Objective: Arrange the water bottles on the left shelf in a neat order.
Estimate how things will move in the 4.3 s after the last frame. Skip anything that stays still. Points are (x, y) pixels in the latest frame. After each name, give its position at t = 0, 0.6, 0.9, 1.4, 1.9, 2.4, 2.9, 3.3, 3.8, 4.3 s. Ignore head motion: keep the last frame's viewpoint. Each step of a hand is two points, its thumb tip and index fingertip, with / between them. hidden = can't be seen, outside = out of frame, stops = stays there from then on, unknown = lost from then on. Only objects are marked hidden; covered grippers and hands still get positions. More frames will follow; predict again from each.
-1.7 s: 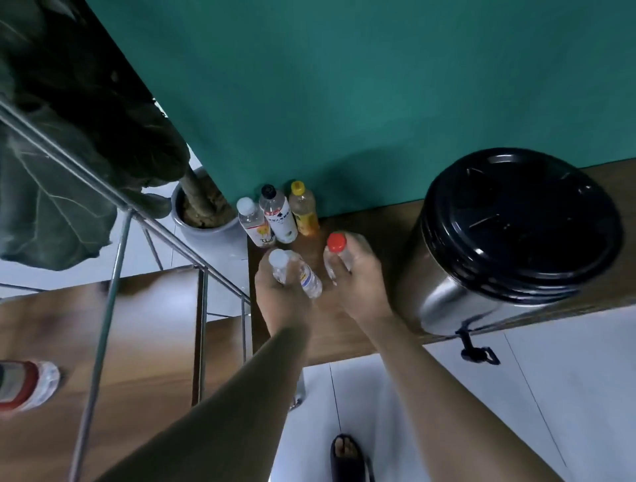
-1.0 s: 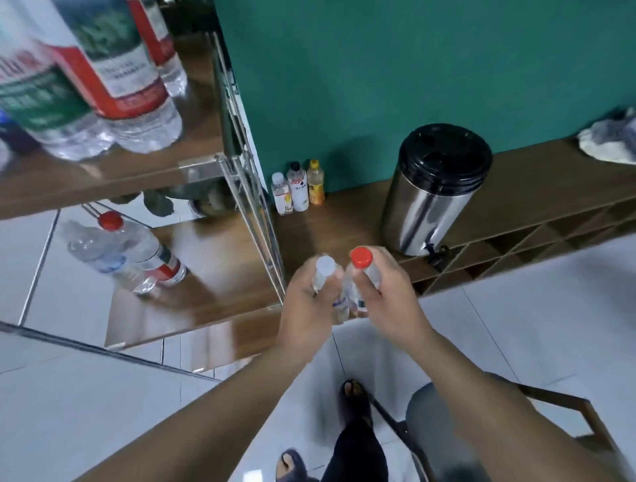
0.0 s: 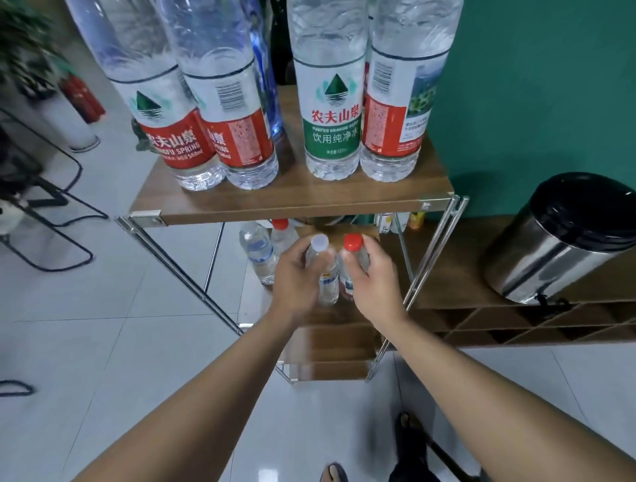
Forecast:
clear water bottle with white cap: (325, 270) (328, 251) stops
clear water bottle with red cap: (352, 264) (349, 249) (355, 245) stops
white-capped drink bottle with white and orange label: (384, 222) (384, 222) (384, 222) (384, 222) (384, 222) (384, 222) (385, 217) (403, 228) (451, 262) (465, 327)
orange drink bottle with yellow cap: (416, 219) (416, 219) (416, 219) (416, 219) (416, 219) (416, 219) (420, 210) (438, 234) (472, 266) (499, 338)
left hand: (329, 250)/(332, 244) (334, 225)/(327, 229) (327, 236)/(318, 218) (405, 330)/(421, 328) (460, 263)/(464, 264) (411, 195)/(396, 187) (404, 197)/(397, 190) (422, 208)/(411, 202) (485, 245)/(474, 236) (512, 322)/(498, 305)
right hand: (345, 251)/(343, 245) (345, 228)/(347, 229) (353, 238)/(360, 212) (429, 322)/(412, 313) (483, 247)/(479, 241) (438, 208)/(443, 194) (433, 190)/(435, 185) (459, 213)/(456, 212) (496, 249)/(493, 241) (531, 326)/(529, 321)

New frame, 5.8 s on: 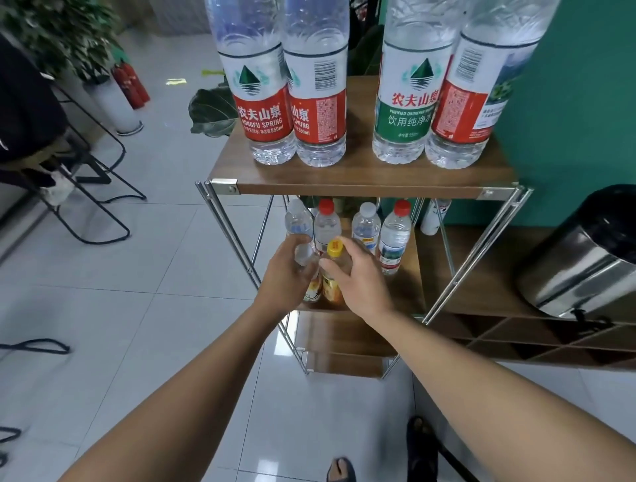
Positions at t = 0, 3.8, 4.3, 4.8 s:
black-capped bottle with white label: (434, 215) (447, 320) (388, 281) (387, 269)
left hand: (318, 259)/(311, 240) (490, 344)/(470, 312) (418, 286)/(401, 259) (408, 276)/(391, 247)

